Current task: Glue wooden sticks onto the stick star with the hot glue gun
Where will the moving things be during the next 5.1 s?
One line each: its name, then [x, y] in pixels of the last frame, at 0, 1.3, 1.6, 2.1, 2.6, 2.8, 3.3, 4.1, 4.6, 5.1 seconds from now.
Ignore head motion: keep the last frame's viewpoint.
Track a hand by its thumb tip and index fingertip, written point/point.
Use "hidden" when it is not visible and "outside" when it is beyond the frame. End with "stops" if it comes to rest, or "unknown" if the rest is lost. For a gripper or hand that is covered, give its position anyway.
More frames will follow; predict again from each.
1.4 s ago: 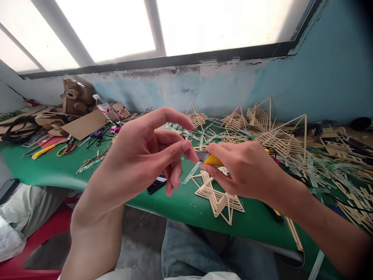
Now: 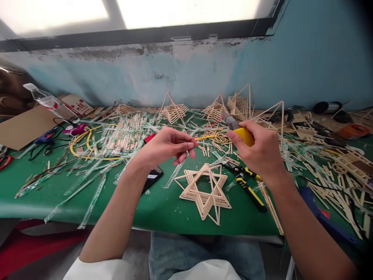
yellow and black utility knife: [242, 134] [216, 141] [212, 141] [224, 129] [224, 121] [234, 121] [239, 131] [251, 123] [257, 133] [264, 176]
length of thin red thread: hidden hidden [186, 134] [181, 134] [182, 110] [200, 114] [210, 127] [201, 123] [226, 139] [234, 181]
left hand: [199, 147]/[199, 150] [194, 124]/[187, 134] [189, 129]/[183, 138] [175, 121]/[171, 128] [182, 104]/[183, 111] [201, 118]/[202, 112] [219, 135]/[213, 125] [168, 122]/[171, 128] [227, 146]/[226, 137] [206, 171]/[204, 176]
right hand: [226, 133]/[234, 133] [207, 139]/[213, 145] [206, 141]/[213, 141] [210, 127]/[219, 135] [204, 120]/[207, 126] [212, 118]/[205, 130] [209, 135]/[210, 130] [232, 114]/[236, 121] [230, 131]/[231, 139] [237, 178]/[239, 179]

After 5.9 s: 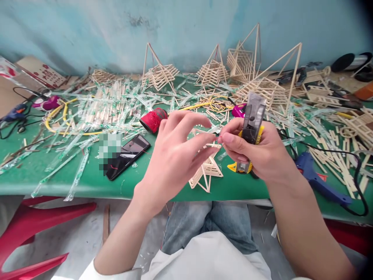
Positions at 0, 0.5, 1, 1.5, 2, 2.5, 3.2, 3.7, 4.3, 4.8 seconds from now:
yellow and black utility knife: [251, 131] [244, 135] [232, 141] [229, 142] [224, 143] [218, 146] [215, 146] [215, 146] [214, 146] [229, 143]
length of thin red thread: [219, 138] [209, 139] [201, 138] [204, 135] [203, 136] [201, 137] [199, 135] [199, 135] [199, 136] [202, 133]
left hand: [216, 150]/[220, 141] [195, 143]/[204, 146] [182, 134]/[193, 138] [194, 124]/[201, 127] [190, 123]/[202, 130] [196, 123]/[205, 129] [199, 126]/[203, 120] [199, 127]/[200, 112] [190, 122]/[198, 128] [194, 121]/[196, 122]
right hand: [221, 134]/[222, 142] [219, 139]/[222, 145] [215, 144]/[216, 149] [215, 144]/[216, 148] [213, 146]/[212, 149] [208, 146]/[208, 151] [207, 147]/[213, 154] [207, 147]/[213, 154] [206, 147]/[214, 153] [215, 142]/[216, 147]

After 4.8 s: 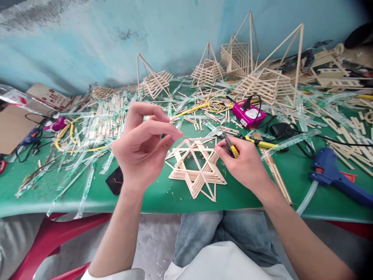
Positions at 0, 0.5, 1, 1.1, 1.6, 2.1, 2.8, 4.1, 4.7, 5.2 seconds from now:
yellow and black utility knife: [231, 148] [251, 135] [222, 109] [217, 113] [216, 116] [246, 107] [251, 149] [153, 118] [160, 117] [177, 105]
spool of red thread: [143, 129] [143, 129] [143, 129] [143, 129] [143, 129] [143, 129] [143, 127] [109, 114] [121, 113] [116, 114]
length of thin red thread: [199, 142] [182, 136] [187, 120] [189, 122] hidden hidden hidden hidden hidden [151, 117]
left hand: [184, 134]/[185, 136] [147, 131]/[141, 134] [165, 128]/[167, 125] [168, 130]/[172, 126] [172, 136]/[176, 132] [172, 137]/[176, 135] [159, 130]/[165, 131] [112, 119]/[128, 111] [132, 118]/[125, 104] [136, 119]/[116, 112]
right hand: [216, 147]/[218, 153] [223, 138]/[226, 143] [211, 113]/[217, 119] [209, 117]/[216, 122] [211, 122]/[219, 123] [231, 112]/[250, 123] [239, 145]/[236, 141] [147, 128]/[156, 129] [137, 118]/[151, 120] [157, 112]/[166, 115]

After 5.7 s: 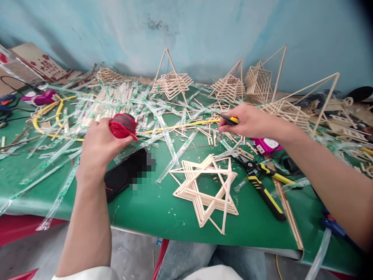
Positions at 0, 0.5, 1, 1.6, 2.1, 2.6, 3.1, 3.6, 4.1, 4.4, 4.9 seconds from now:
yellow and black utility knife: [231, 120] [236, 120] [226, 131] [218, 121] [304, 32] outside [294, 49] [283, 56] [268, 62] [258, 64] [297, 47]
spool of red thread: [128, 129] [122, 140] stops
length of thin red thread: [178, 132] [203, 127] [211, 126] [204, 106] [229, 30] [292, 25] [253, 37] [235, 45] [241, 47] [231, 45] [246, 29]
right hand: [217, 131]/[223, 132] [219, 131]/[224, 132] [216, 135]/[216, 135] [205, 126]/[209, 128] [248, 10]/[243, 33] outside [252, 35]/[254, 42] [247, 39]/[260, 50] [230, 63]/[243, 61] [218, 67]/[234, 68] [260, 28]/[240, 49]

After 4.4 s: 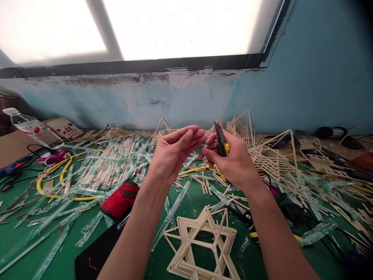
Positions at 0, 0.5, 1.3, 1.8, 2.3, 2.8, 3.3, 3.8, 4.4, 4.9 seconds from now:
yellow and black utility knife: [223, 146] [242, 143] [245, 144] [263, 139] [282, 137] [238, 146] [243, 147] [253, 147] [253, 142] [236, 150]
length of thin red thread: [202, 138] [207, 134] [211, 144] [212, 133] [220, 128] [201, 140] [196, 135] [233, 132] [218, 143] [206, 143]
left hand: [199, 131]/[198, 130] [212, 138]/[203, 130] [220, 144]/[214, 148] [207, 134]/[200, 136] [190, 125]/[183, 129] [200, 131]/[193, 139] [170, 139]/[171, 139] [190, 182]/[195, 168] [211, 151]/[211, 158] [208, 146]/[209, 142]
right hand: [196, 150]/[208, 146] [215, 135]/[208, 137] [212, 142]/[212, 139] [231, 128]/[234, 133] [255, 122]/[260, 118] [206, 141]/[209, 141] [218, 134]/[225, 139] [229, 129]/[236, 138] [227, 130]/[233, 134] [205, 147]/[208, 147]

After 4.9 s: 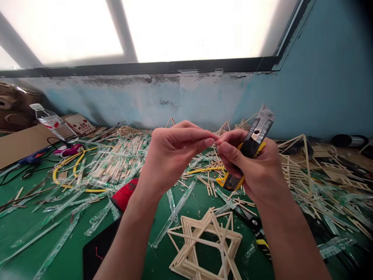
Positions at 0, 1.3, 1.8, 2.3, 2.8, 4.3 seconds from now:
yellow and black utility knife: [248, 149] [246, 151] [234, 154] [234, 154] [233, 154] [220, 157]
length of thin red thread: [217, 141] [217, 140] [211, 137] [212, 136] [214, 137] [204, 143]
left hand: [220, 143]/[222, 139] [217, 147]/[219, 138] [220, 138]/[213, 141] [219, 136]/[213, 138] [221, 139]/[217, 139] [223, 143]/[202, 147]
right hand: [217, 144]/[219, 145] [216, 143]/[217, 146] [208, 138]/[211, 143] [209, 137]/[211, 142] [212, 136]/[213, 142] [205, 144]/[203, 149]

